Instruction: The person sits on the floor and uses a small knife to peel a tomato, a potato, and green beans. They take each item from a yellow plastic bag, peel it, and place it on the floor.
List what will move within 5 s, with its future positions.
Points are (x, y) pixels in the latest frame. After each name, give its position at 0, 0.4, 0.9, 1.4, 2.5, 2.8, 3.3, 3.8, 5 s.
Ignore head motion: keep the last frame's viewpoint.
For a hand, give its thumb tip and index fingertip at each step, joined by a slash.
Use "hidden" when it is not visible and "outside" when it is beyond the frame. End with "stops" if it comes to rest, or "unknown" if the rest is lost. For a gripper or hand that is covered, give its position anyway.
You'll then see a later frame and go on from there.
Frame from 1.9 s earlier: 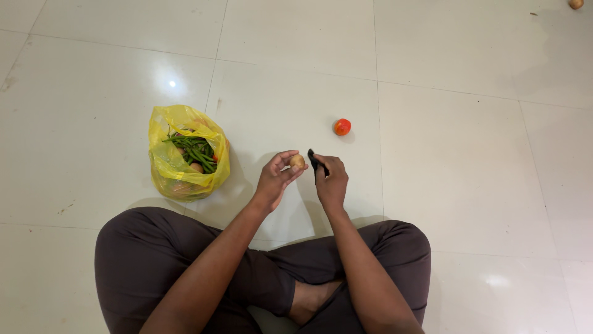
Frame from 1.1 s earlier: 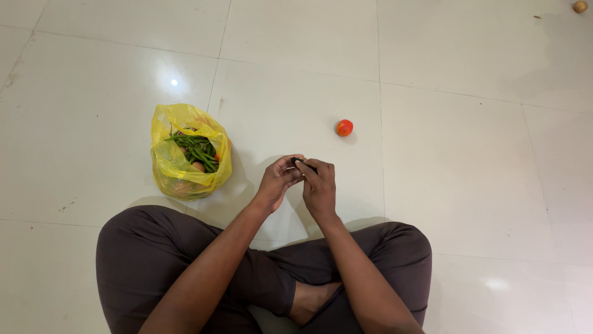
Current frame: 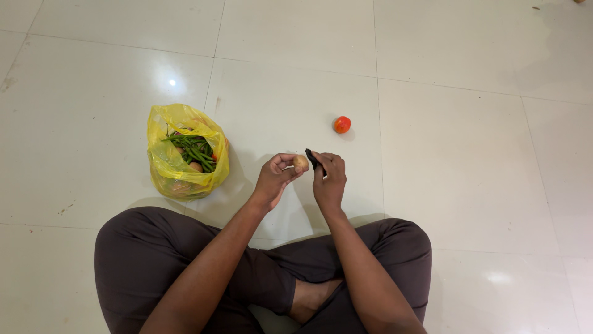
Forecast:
small black cloth: (313, 161) (310, 163) (305, 163) (302, 167) (305, 165) (308, 161) (310, 161) (304, 160) (305, 164)

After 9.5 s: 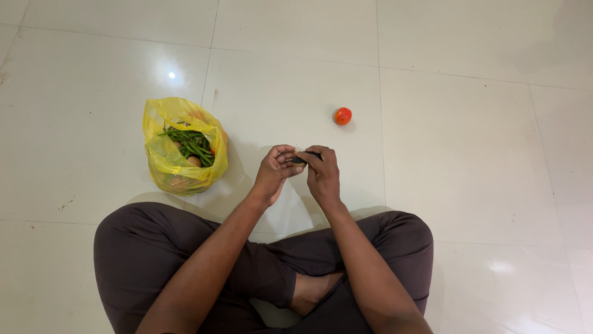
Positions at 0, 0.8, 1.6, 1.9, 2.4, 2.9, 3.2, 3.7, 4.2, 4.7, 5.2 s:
small brown potato: (294, 157) (295, 156) (274, 146) (283, 114) (279, 118) stops
small black cloth: (303, 159) (312, 155) (329, 152) (328, 154) (323, 157) (322, 157) (329, 161) (319, 166) (316, 170) stops
left hand: (301, 169)/(295, 149) (296, 165)/(296, 147) (273, 146)/(269, 138) (279, 122)/(279, 107) (287, 126)/(273, 108) (234, 133)/(234, 132) (186, 123)/(186, 122) (196, 157)/(188, 149) (196, 150)/(194, 136) (191, 134)/(192, 137) (198, 145)/(198, 145)
right hand: (311, 161)/(300, 152) (318, 158)/(311, 149) (333, 153)/(327, 142) (330, 154)/(324, 144) (325, 155)/(319, 147) (329, 150)/(327, 147) (336, 153)/(341, 144) (319, 160)/(321, 157) (312, 163)/(319, 160) (311, 165)/(316, 163) (310, 165)/(313, 162)

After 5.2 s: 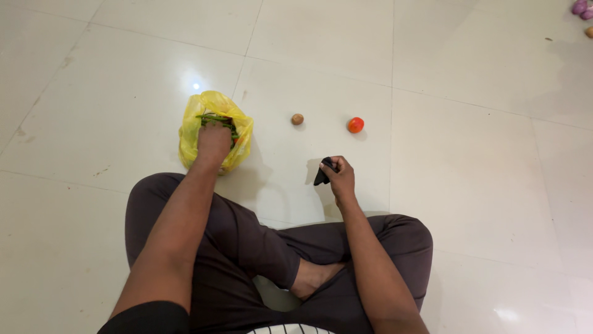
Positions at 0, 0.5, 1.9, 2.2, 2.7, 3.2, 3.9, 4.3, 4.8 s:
bunch of green chillies: hidden hidden (216, 108) (206, 100) (214, 107) (227, 121) (225, 124) (221, 116) (177, 85)
left hand: (222, 135)/(222, 136) (226, 134)/(226, 133) (216, 116)/(215, 115) (207, 111)/(209, 111) (208, 115)/(205, 106) (220, 128)/(224, 119) (218, 130)/(222, 121) (221, 123)/(219, 116) (183, 82)/(177, 78)
right hand: (321, 163)/(325, 162) (325, 165)/(330, 163) (317, 175)/(316, 167) stops

